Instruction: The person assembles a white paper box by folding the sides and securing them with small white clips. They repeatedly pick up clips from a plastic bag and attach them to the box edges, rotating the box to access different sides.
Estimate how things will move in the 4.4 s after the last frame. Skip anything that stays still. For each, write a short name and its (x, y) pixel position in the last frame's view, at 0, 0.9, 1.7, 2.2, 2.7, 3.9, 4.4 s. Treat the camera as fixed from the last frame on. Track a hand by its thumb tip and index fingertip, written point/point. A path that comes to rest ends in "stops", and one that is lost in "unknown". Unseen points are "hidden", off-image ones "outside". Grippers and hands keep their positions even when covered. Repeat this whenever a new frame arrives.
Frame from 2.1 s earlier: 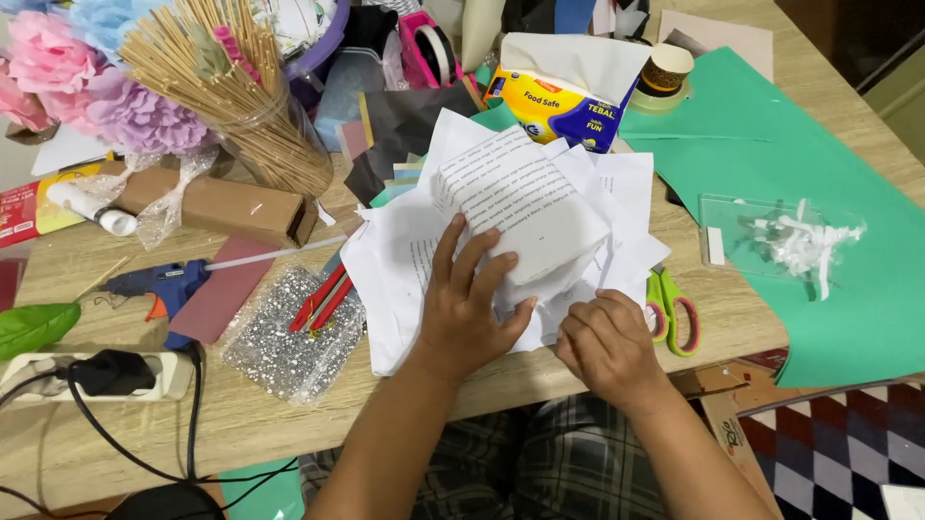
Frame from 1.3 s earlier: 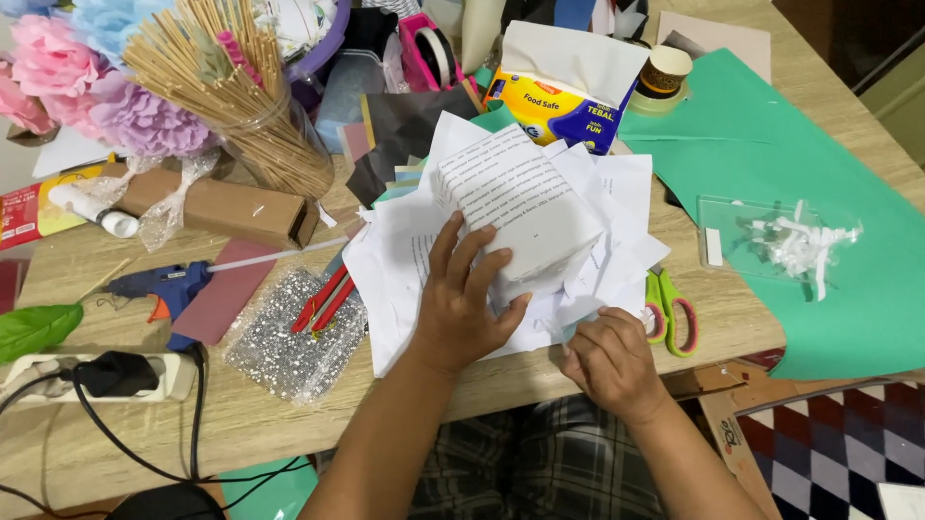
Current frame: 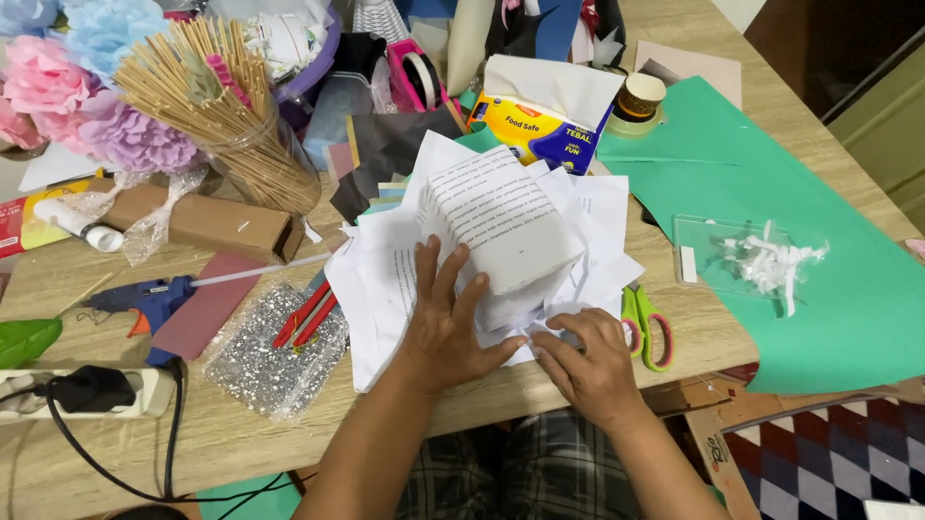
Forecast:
white tape backing strip: (536, 332) (535, 335) (537, 331) (544, 328) (558, 318) (777, 250) hidden
left hand: (524, 334)/(490, 272) (511, 315)/(510, 286) (514, 309)/(535, 311) (507, 308)/(518, 303) (488, 302)/(485, 313) (483, 309)/(486, 304) (490, 304)/(478, 287)
right hand: (538, 346)/(533, 338) (544, 339)/(541, 332) (544, 341)/(539, 333) (554, 336)/(543, 336) (584, 331)/(578, 327) (792, 252)/(800, 260) (732, 246)/(762, 238)

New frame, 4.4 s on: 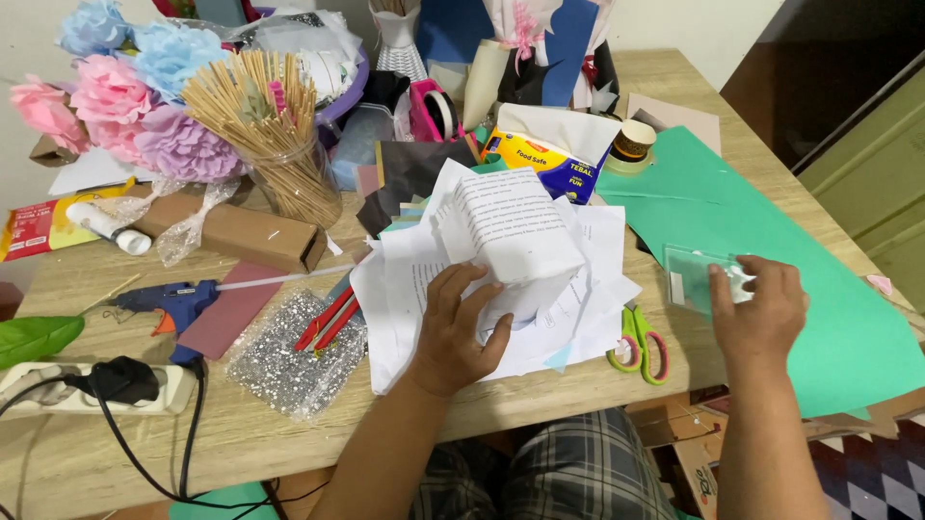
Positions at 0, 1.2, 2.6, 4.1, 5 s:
white paper-wrapped box: (517, 241) (518, 243) (514, 250) (527, 254) (536, 259)
left hand: (505, 310)/(497, 290) (506, 304)/(464, 242) (454, 305)/(430, 242) (503, 322)/(475, 258) (524, 330)/(519, 291)
right hand: (715, 270)/(741, 263) (541, 321)/(585, 266) (532, 314)/(575, 285) (546, 320)/(589, 267) (526, 356)/(539, 330)

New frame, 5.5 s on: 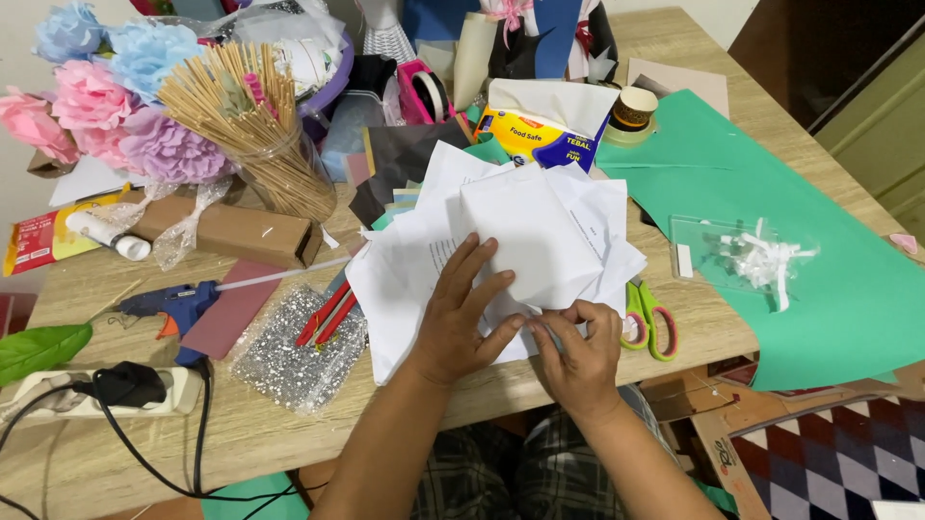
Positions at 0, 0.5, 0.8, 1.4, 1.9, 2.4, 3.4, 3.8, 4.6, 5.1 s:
white paper-wrapped box: (529, 243) (526, 242) (529, 243) (529, 243) (528, 243) (529, 242) (531, 242) (531, 243) (507, 245) (510, 244)
white tape backing strip: hidden hidden (530, 313) (532, 313) (532, 320) (529, 337) (533, 351) stops
left hand: (526, 317)/(517, 274) (523, 316)/(514, 275) (525, 316)/(514, 274) (524, 316)/(514, 276) (525, 317)/(514, 278) (522, 311)/(509, 278) (524, 309)/(509, 281) (524, 307)/(509, 279) (511, 314)/(481, 284) (511, 316)/(486, 284)
right hand: (536, 321)/(539, 315) (532, 322)/(536, 318) (533, 319)/(536, 314) (537, 323)/(545, 320) (539, 317)/(537, 322) (539, 347)/(541, 346) (561, 368)/(551, 367) (553, 376)/(545, 374) (568, 325)/(591, 303) (546, 318)/(564, 297)

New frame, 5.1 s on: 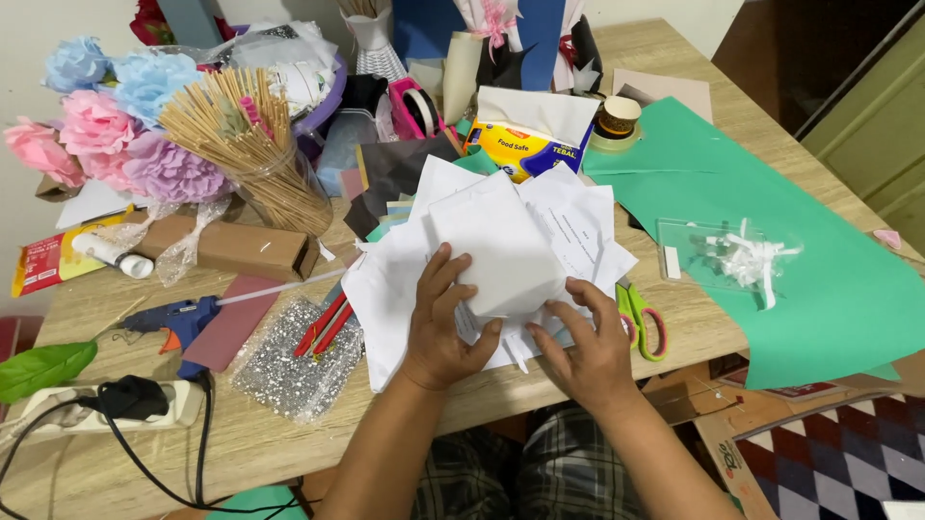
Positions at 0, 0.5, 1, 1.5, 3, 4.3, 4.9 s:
white paper-wrapped box: (496, 251) (517, 253) (520, 253) (522, 252) (520, 249) (553, 257) (533, 274)
left hand: (500, 321)/(473, 290) (520, 326)/(498, 286) (506, 339)/(497, 281) (501, 331)/(498, 275) (519, 329)/(495, 279) (518, 326)/(491, 257) (485, 351)/(425, 240)
right hand: (534, 322)/(550, 301) (521, 350)/(540, 344) (518, 344)/(514, 338) (526, 339)/(525, 345) (748, 226)/(783, 212) (616, 268)/(619, 245) (594, 319)/(618, 262)

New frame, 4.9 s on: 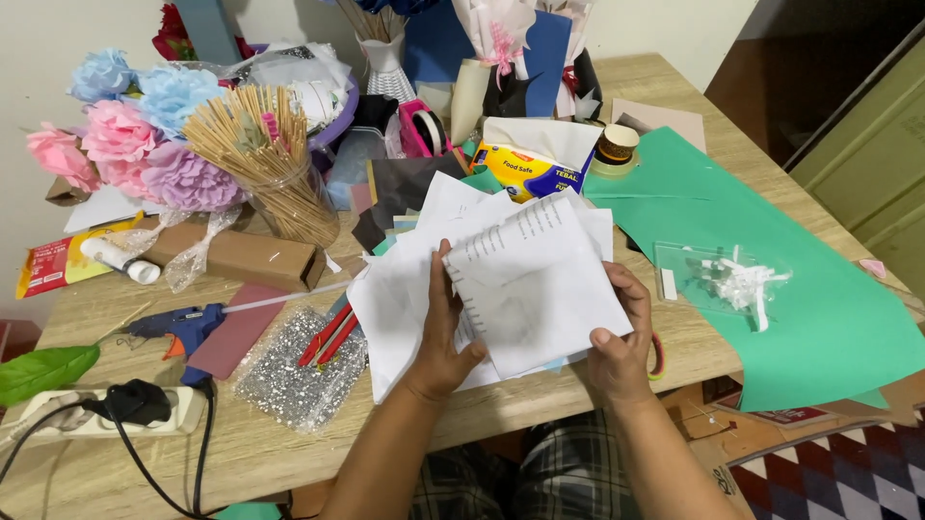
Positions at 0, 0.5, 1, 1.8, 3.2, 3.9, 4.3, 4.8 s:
white paper-wrapped box: (538, 286) (553, 270) (547, 278) (546, 281) (553, 295) stops
left hand: (491, 359)/(435, 251) (489, 312)/(465, 271) (515, 329)/(461, 267) (517, 332)/(463, 264) (532, 358)/(471, 267) (529, 358)/(470, 266) (530, 357)/(470, 268) (525, 374)/(489, 334)
right hand: (595, 332)/(618, 278) (605, 301)/(650, 238) (580, 286)/(668, 222) (546, 346)/(633, 279) (561, 344)/(572, 319) (560, 343)/(559, 329) (563, 341)/(554, 332) (556, 337)/(546, 332)

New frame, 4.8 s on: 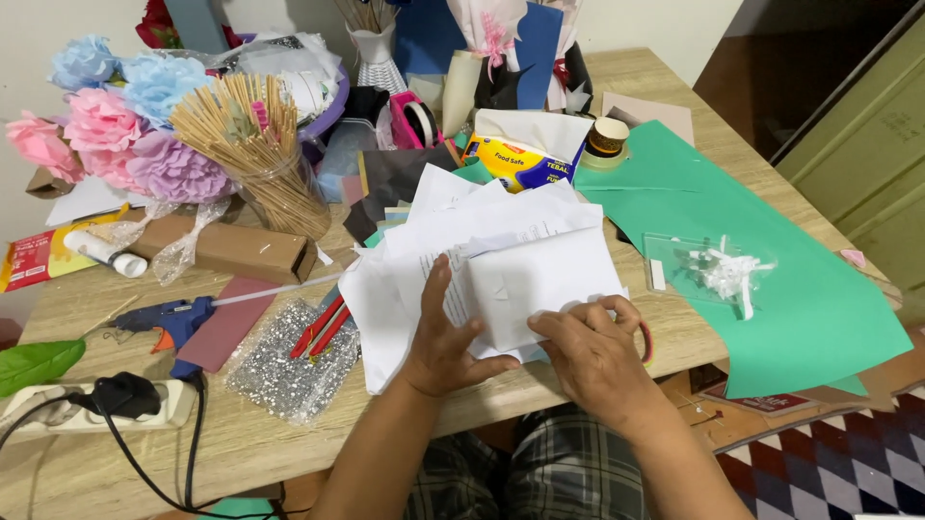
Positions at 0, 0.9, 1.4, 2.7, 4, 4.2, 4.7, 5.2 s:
white paper-wrapped box: (543, 285) (542, 270) (538, 267) (536, 266) (524, 255) (530, 258) (520, 253) (519, 253)
white tape backing strip: hidden hidden hidden hidden (519, 329) (526, 338) (534, 354) (643, 399)
left hand: (515, 365)/(480, 324) (516, 334)/(520, 309) (513, 326)/(514, 303) (514, 325)/(514, 302) (495, 303)/(490, 283) (499, 305)/(493, 287) (488, 296)/(482, 276) (486, 295)/(478, 275)
right hand: (546, 328)/(536, 322) (535, 319)/(524, 314) (527, 328)/(529, 292) (543, 312)/(542, 303) (541, 341)/(544, 344) (548, 355)/(555, 360) (561, 391)/(572, 394) (605, 389)/(636, 369)

